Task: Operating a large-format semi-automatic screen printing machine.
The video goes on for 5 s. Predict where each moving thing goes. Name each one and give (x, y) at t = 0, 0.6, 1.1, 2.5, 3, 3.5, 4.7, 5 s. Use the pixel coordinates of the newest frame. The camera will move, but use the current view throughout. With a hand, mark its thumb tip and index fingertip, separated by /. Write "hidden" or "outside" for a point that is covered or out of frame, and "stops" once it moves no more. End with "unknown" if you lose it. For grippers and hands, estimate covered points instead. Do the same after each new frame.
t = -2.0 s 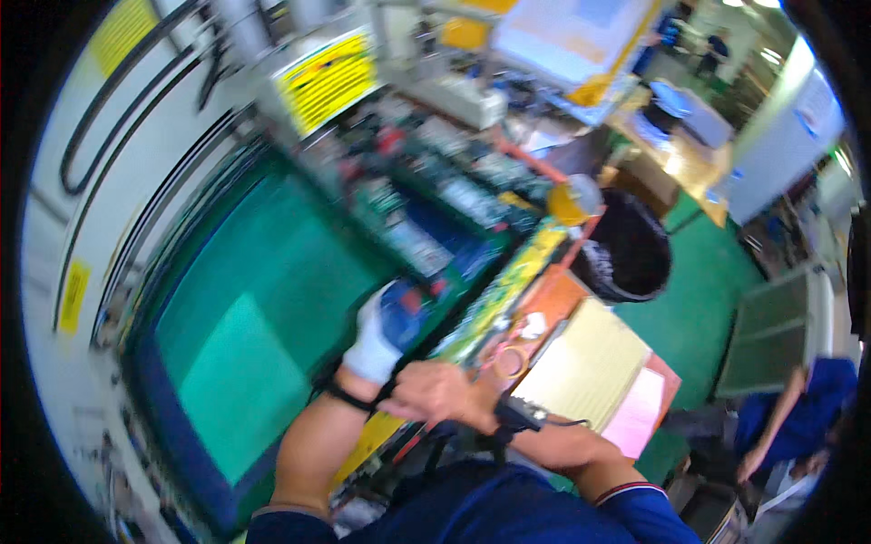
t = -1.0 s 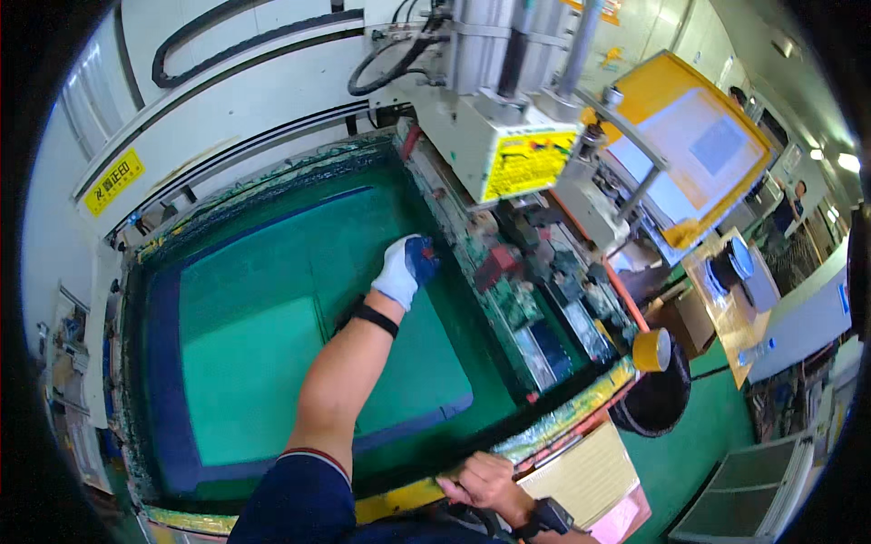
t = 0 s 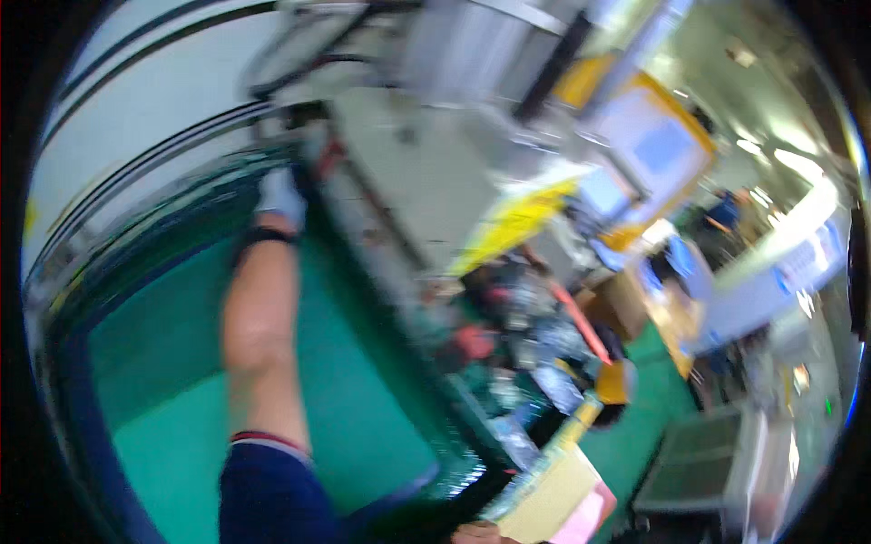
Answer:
ink-stained rag: hidden hidden (429, 416) (369, 275) (298, 195) (295, 199) (400, 402) (382, 340)
left hand: (295, 173)/(294, 174) (312, 232)/(324, 232) (432, 389)/(449, 374) (364, 280)/(357, 279) (281, 173)/(288, 171) (292, 181)/(297, 182) (391, 381)/(406, 366) (360, 316)/(380, 303)
right hand: outside outside outside/(456, 539) (451, 543)/(471, 537) outside outside outside outside/(457, 541)

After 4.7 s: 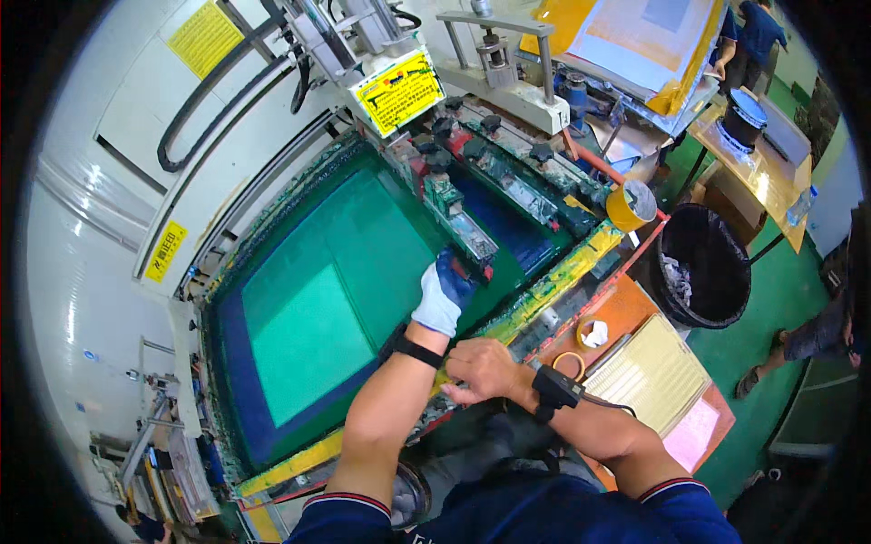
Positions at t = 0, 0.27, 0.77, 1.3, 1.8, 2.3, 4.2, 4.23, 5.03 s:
ink-stained rag: (459, 269) (442, 225) (423, 214) (406, 204) (478, 278) hidden hidden hidden (467, 276)
left hand: (447, 251)/(459, 239) (422, 210)/(435, 199) (362, 149)/(366, 150) (397, 190)/(407, 178) (466, 254)/(485, 245) (378, 153)/(382, 154) (378, 150)/(375, 151) (379, 149)/(377, 150) (457, 250)/(474, 239)
right hand: (445, 389)/(462, 377) (447, 387)/(467, 377) (451, 393)/(474, 385) (443, 391)/(467, 381) (454, 397)/(476, 387) (467, 395)/(483, 386) (468, 404)/(491, 393) (468, 404)/(491, 393) (508, 441)/(521, 431)

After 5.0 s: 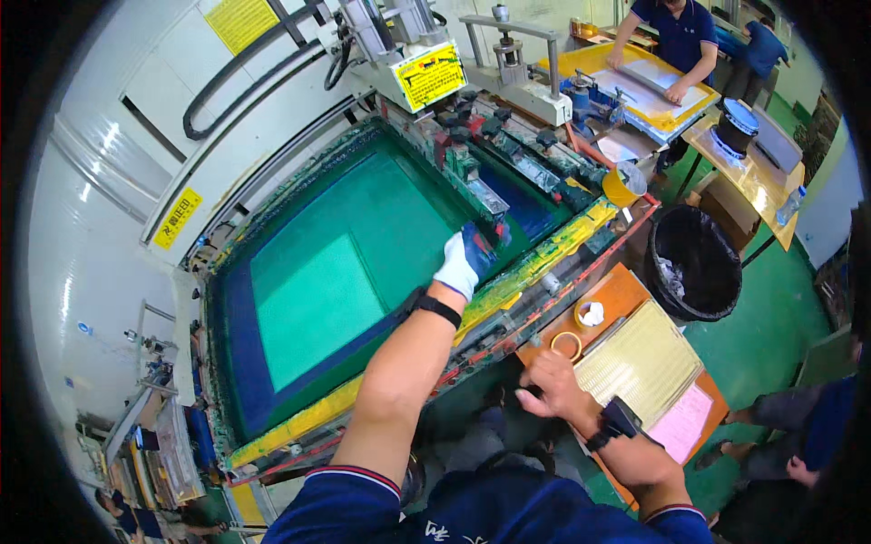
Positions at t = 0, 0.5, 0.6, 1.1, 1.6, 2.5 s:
ink-stained rag: (480, 242) (409, 221) (387, 222) (722, 230) (778, 404) hidden
left hand: (473, 218)/(489, 209) (385, 214)/(396, 206) (372, 217)/(385, 205) (707, 209)/(719, 200) (786, 419)/(775, 421) (777, 428)/(783, 425)
right hand: (517, 394)/(531, 383) (567, 444)/(574, 446) (547, 444)/(554, 446) (660, 376)/(687, 361) (796, 440)/(800, 440) (783, 442)/(782, 440)

